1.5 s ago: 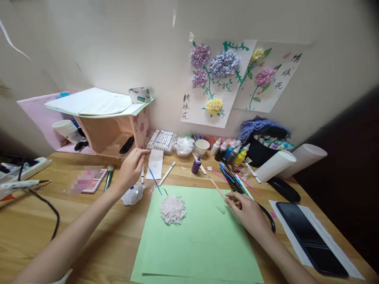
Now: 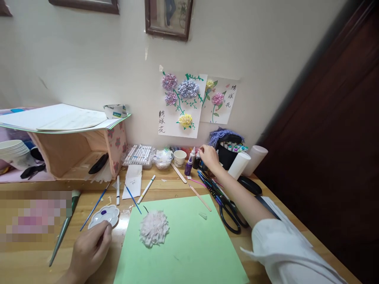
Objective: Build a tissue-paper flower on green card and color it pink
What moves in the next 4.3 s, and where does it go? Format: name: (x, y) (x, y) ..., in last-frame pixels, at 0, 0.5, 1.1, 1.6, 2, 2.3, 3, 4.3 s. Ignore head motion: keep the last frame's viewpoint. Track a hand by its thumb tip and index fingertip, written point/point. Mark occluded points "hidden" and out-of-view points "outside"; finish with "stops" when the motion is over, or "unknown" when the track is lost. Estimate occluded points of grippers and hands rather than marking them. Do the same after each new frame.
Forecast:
small white squeeze bottle: (192, 156) (192, 157) (191, 154) (193, 215) (192, 225) (192, 229) (192, 233) (167, 195)
translucent nozzle cap: (194, 151) (195, 151) (194, 148) (204, 207) (205, 219) (206, 225) (200, 234) hidden
left hand: (110, 228)/(109, 240) (110, 230)/(107, 245) (117, 232)/(116, 246) (197, 223)/(189, 208) (187, 221)/(185, 226) (187, 230)/(186, 231) (180, 228)/(184, 231) (174, 200)/(171, 202)
right hand: (198, 152)/(198, 152) (194, 146)/(195, 146) (192, 145)/(193, 146) (207, 199)/(206, 205) (194, 212)/(213, 228) (198, 217)/(216, 232) (201, 237)/(204, 234) (172, 181)/(173, 185)

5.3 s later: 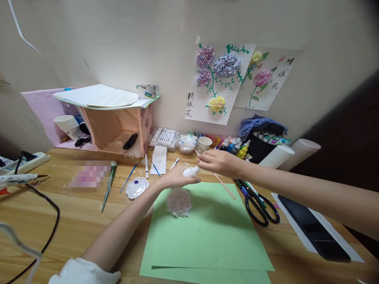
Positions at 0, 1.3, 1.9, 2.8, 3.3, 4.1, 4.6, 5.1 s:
small white squeeze bottle: (189, 173) (180, 166) stops
translucent nozzle cap: hidden (234, 206) (240, 210) (240, 206) (237, 193) (233, 199) (233, 202) (227, 203)
left hand: (201, 180)/(192, 181) (188, 175)/(176, 158) (236, 216)/(243, 208) (238, 212)/(237, 205) (232, 197)/(237, 190) (233, 197)/(242, 197) (243, 209)/(243, 192) (225, 178)/(220, 179)
right hand: (202, 163)/(200, 167) (229, 218)/(228, 199) (230, 218)/(234, 200) (238, 214)/(244, 202) (240, 201)/(238, 188) (231, 204)/(226, 195) (231, 210)/(231, 198) (226, 212)/(227, 200)

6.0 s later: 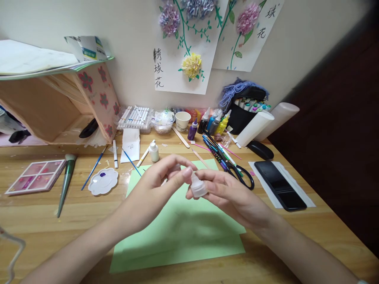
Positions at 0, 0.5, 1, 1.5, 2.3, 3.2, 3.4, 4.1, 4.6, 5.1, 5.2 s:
translucent nozzle cap: (198, 187) (193, 181) (190, 185) (181, 170) (174, 161) (178, 161) (177, 157) (189, 146) (198, 144) (200, 146) (200, 147)
left hand: (192, 169)/(194, 171) (192, 168)/(185, 178) (192, 173)/(182, 184) (180, 155)/(170, 168) (172, 147)/(162, 158) (177, 151)/(174, 158) (170, 147)/(173, 149) (157, 131)/(155, 133) (153, 136)/(153, 136) (171, 117)/(173, 120) (183, 122)/(187, 123)
right hand: (202, 185)/(189, 183) (196, 181)/(185, 180) (193, 192)/(182, 186) (196, 121)/(195, 118) (192, 114)/(191, 117) (175, 162)/(171, 161) (176, 158)/(175, 158) (194, 139)/(189, 147) (202, 138)/(197, 145) (203, 146)/(204, 144) (203, 147)/(203, 144)

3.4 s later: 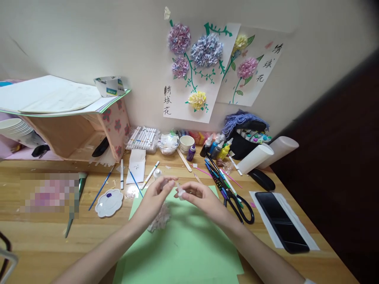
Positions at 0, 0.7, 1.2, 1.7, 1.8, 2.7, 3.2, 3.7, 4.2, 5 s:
translucent nozzle cap: (181, 192) (192, 184) (200, 186) (202, 193) (201, 194) hidden hidden (200, 191) (202, 192) (199, 188)
left hand: (174, 182)/(177, 181) (163, 156)/(161, 156) (159, 158)/(158, 157) (177, 159)/(179, 159) (187, 170)/(191, 168) (186, 190)/(194, 194) (185, 195)/(191, 200) (197, 187)/(197, 185) (201, 189)/(199, 187) (197, 185)/(196, 187)
right hand: (180, 194)/(178, 192) (197, 178)/(192, 183) (204, 181)/(199, 186) (204, 195)/(205, 189) (204, 197)/(204, 190) (226, 202)/(224, 194) (215, 210)/(213, 210) (215, 209)/(212, 208) (217, 207)/(214, 207) (240, 186)/(241, 187)

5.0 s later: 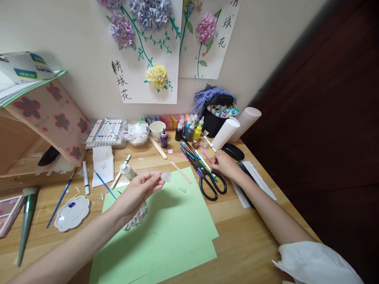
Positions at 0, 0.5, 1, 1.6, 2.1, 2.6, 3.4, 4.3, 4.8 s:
translucent nozzle cap: (166, 177) (177, 183) stops
thin pink paintbrush: (208, 158) (224, 173) (215, 201) (213, 218) (216, 195) (220, 188) (220, 193) (219, 196) (227, 188)
left hand: (162, 175)/(163, 176) (175, 180)/(174, 184) (174, 184)/(173, 188) (175, 183)/(174, 187) (172, 182)/(170, 189) (174, 183)/(171, 188) (175, 183)/(172, 189) (176, 184)/(173, 188) (173, 181)/(170, 187)
right hand: (213, 164)/(214, 165) (208, 180)/(209, 180) (196, 193)/(186, 190) (192, 197)/(181, 199) (194, 191)/(185, 191) (199, 188)/(190, 192) (195, 189)/(187, 190) (199, 190)/(188, 191) (207, 187)/(199, 189)

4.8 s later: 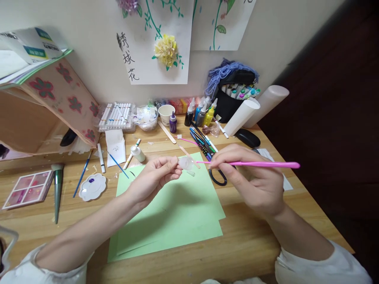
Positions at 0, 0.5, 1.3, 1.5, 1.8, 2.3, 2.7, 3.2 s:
translucent nozzle cap: (186, 163) (170, 182) (165, 173) (171, 170) (169, 164) (168, 159) (168, 156) (167, 151)
thin pink paintbrush: (247, 164) (209, 149) (188, 131) (192, 131) (194, 136) (191, 144) (204, 149) hidden
left hand: (183, 161)/(179, 167) (168, 176)/(167, 186) (160, 167)/(161, 175) (168, 165)/(168, 168) (167, 157)/(169, 157) (172, 155)/(174, 160) (176, 159)/(175, 169) (134, 110)/(139, 108)
right hand: (220, 166)/(211, 168) (199, 148)/(192, 153) (181, 131)/(181, 133) (186, 128)/(186, 132) (189, 135)/(187, 137) (181, 145)/(181, 149) (199, 147)/(195, 152) (201, 153)/(188, 151)

